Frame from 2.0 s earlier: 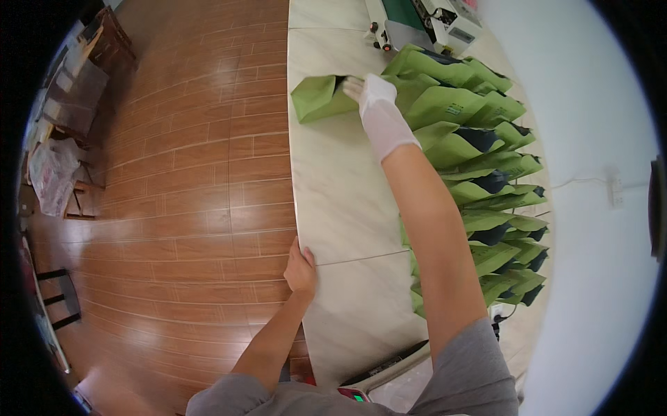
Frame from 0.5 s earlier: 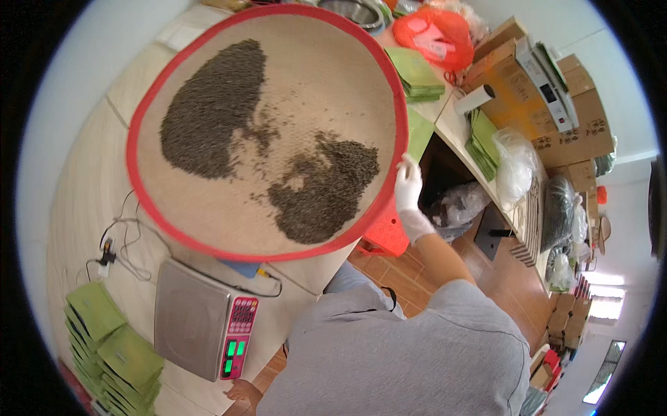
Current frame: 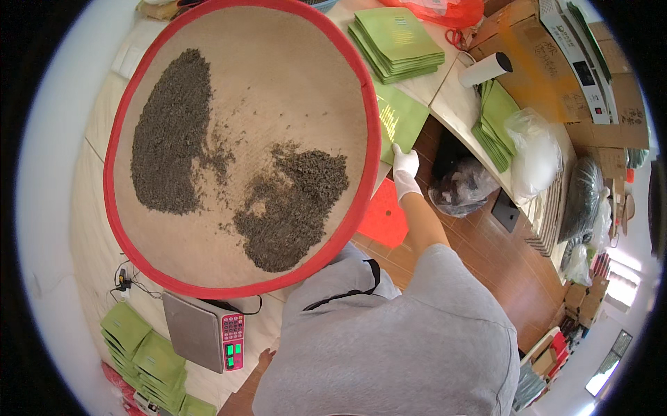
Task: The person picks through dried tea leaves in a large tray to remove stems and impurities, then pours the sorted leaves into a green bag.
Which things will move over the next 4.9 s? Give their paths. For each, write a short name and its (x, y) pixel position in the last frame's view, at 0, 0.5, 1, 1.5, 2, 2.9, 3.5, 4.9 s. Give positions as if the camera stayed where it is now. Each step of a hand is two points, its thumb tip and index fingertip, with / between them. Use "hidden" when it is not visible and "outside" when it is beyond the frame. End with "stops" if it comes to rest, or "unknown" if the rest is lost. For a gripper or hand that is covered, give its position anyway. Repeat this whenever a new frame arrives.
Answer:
green foil-lined tea bag: (399, 120) (411, 131) (322, 253) (291, 330) (281, 400) (304, 326) (340, 403) (305, 318)
left hand: (260, 345)/(265, 344) (271, 319)/(273, 316) (290, 314)/(286, 306) (276, 347)/(275, 328) (276, 368)/(279, 360) (374, 318)/(367, 315) (305, 391)/(280, 365) (335, 311)/(313, 313)
right hand: (394, 145)/(403, 152) (426, 149)/(424, 156) (378, 236)/(358, 241) (339, 273)/(321, 258) (336, 379)/(318, 390) unknown

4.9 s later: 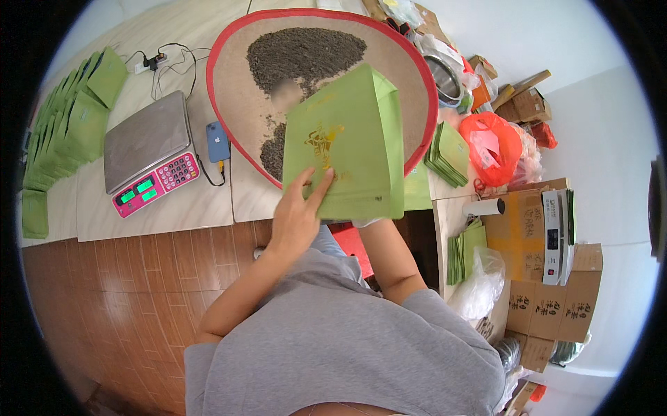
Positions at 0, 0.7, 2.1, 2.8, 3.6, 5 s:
green foil-lined tea bag: (346, 148) (312, 110) (277, 91) (285, 89) (282, 93) (272, 102)
bunch of dried tea leaves: (273, 153) (273, 153) (273, 153) (273, 153) (273, 153) (316, 146)
left hand: (317, 207)/(326, 172) (276, 102)/(293, 85) (252, 71)/(255, 66) (260, 70)/(262, 65) (256, 74)/(260, 69) (244, 84)/(247, 77)

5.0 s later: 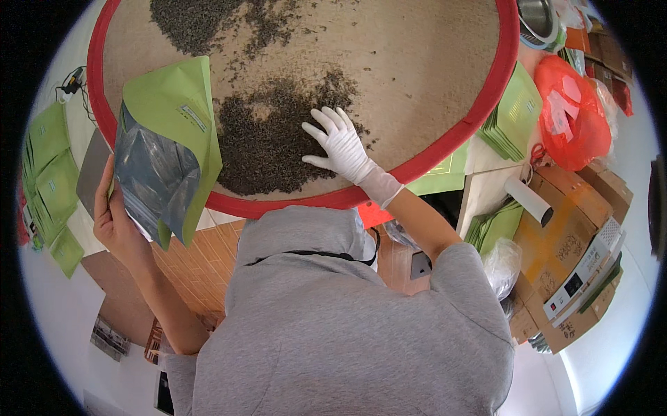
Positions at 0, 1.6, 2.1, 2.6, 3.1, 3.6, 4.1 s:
green foil-lined tea bag: (167, 149) (163, 169) (188, 180) (210, 190) (218, 212) (190, 221) (177, 235)
bunch of dried tea leaves: (276, 140) (285, 132) (283, 139) (283, 139) (283, 139) (278, 125) (274, 110)
left hand: (112, 186)/(112, 159) (114, 209)/(105, 190) unknown
right hand: (306, 159)/(306, 124) (307, 197)/(284, 170) (334, 139)/(326, 134) (317, 150)/(319, 144) (324, 129)/(306, 131) (300, 173)/(280, 172) (222, 107)/(206, 97)

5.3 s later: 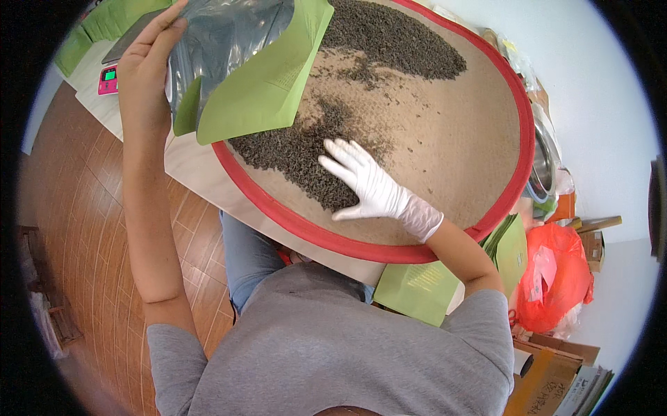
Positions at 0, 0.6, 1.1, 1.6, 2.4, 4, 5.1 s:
green foil-lined tea bag: (250, 64) (269, 42) (296, 36) (326, 64) (315, 41) (235, 81) (277, 80)
bunch of dried tea leaves: (307, 158) (301, 158) (333, 145) (431, 46) (314, 157) (286, 163) (328, 174)
left hand: (173, 26)/(180, 4) outside outside (340, 15)/(355, 8) outside outside outside
right hand: (335, 215)/(320, 157) (308, 190)/(298, 160) (323, 158)/(319, 148) (441, 16)/(419, 8) (414, 71)/(404, 60) (290, 201)/(283, 148) (335, 162)/(328, 165)

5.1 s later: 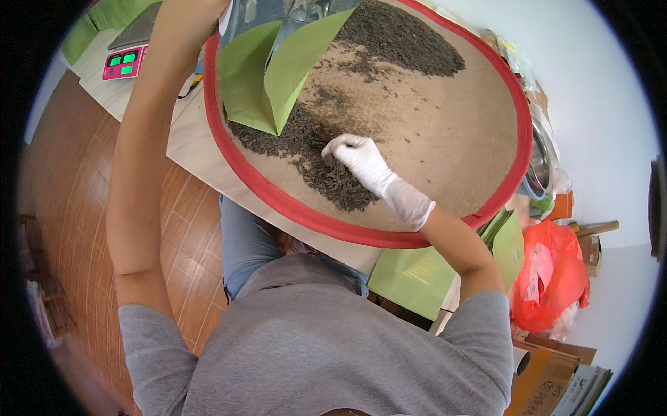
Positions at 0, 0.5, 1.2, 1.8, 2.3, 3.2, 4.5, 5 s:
green foil-lined tea bag: (279, 60) (304, 59) (309, 57) (258, 57) (262, 70) (248, 76) (277, 66) (320, 87)
bunch of dried tea leaves: (325, 161) (425, 13) (314, 151) (299, 148) (303, 151) (309, 158) (363, 129) (381, 3)
left hand: outside outside outside outside outside outside outside (336, 1)/outside
right hand: (333, 149)/(326, 152) outside (434, 2)/outside (315, 176)/(300, 156) (309, 173)/(306, 147) (348, 203)/(342, 180) (365, 107)/(351, 113) outside

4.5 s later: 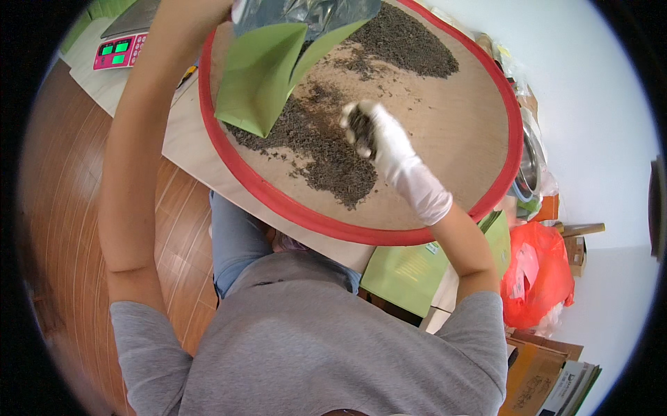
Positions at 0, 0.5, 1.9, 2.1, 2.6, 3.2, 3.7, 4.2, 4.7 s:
green foil-lined tea bag: (281, 60) (320, 84) (248, 56) (244, 52) (245, 59) (244, 73) (245, 79) (253, 78) (251, 65)
bunch of dried tea leaves: (361, 128) (392, 3) (303, 147) (302, 148) (303, 153) (306, 162) (304, 162) (304, 157) (304, 148)
right hand: (362, 105)/(348, 111) outside (299, 165)/(285, 145) (303, 110)/(294, 91) (291, 162)/(275, 148) (377, 167)/(372, 159) (334, 167)/(331, 154) (320, 183)/(314, 175) (276, 195)/(256, 169)

